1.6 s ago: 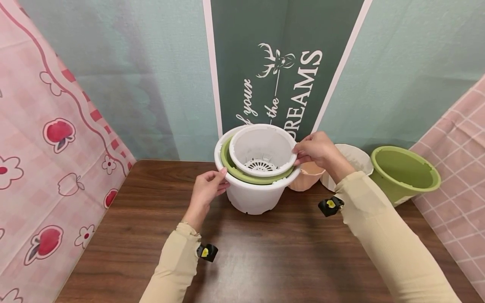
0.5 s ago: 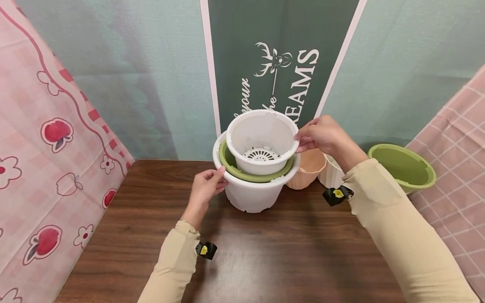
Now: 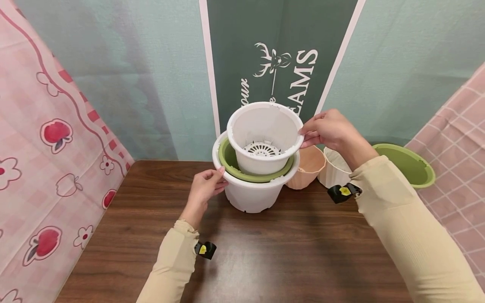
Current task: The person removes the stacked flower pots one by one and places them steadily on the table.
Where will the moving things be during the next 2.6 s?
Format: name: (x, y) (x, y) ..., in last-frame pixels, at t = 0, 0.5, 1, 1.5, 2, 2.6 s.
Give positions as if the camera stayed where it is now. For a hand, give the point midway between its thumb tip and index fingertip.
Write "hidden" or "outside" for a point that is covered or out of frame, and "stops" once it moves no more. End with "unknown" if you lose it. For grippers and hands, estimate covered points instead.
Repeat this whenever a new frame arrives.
small white plastic flower pot with drainage slots: (264, 140) (267, 136) (270, 131) (282, 128) (298, 129) (317, 132)
right hand: (306, 130) (310, 125) (315, 118) (328, 114) (347, 116) (368, 119)

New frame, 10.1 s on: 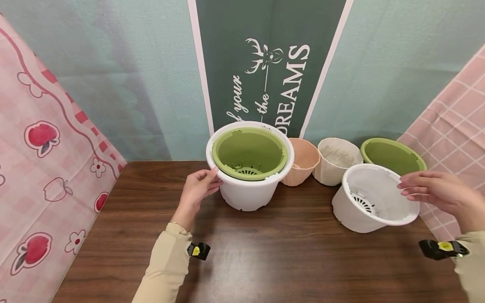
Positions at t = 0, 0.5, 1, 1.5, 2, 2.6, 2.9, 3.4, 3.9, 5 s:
right hand: (415, 182) (399, 176) (385, 171) (364, 166) (347, 165) (327, 165) (321, 163) (313, 159) (306, 155) (294, 154)

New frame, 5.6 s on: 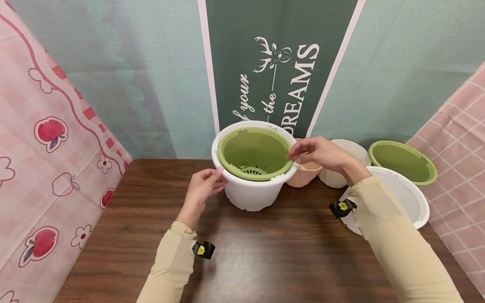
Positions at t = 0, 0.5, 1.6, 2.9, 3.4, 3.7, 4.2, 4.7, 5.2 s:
left hand: (227, 172) (227, 172) (227, 172) (215, 162) (221, 161) (225, 166) (226, 167) (228, 168) (224, 157)

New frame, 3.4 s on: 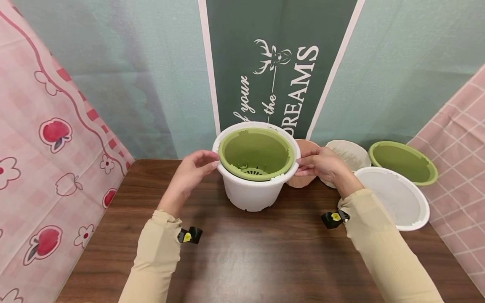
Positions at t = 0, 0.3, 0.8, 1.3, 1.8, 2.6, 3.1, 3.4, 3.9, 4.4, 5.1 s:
left hand: (221, 161) (225, 166) (227, 167) (228, 168) (225, 157) stops

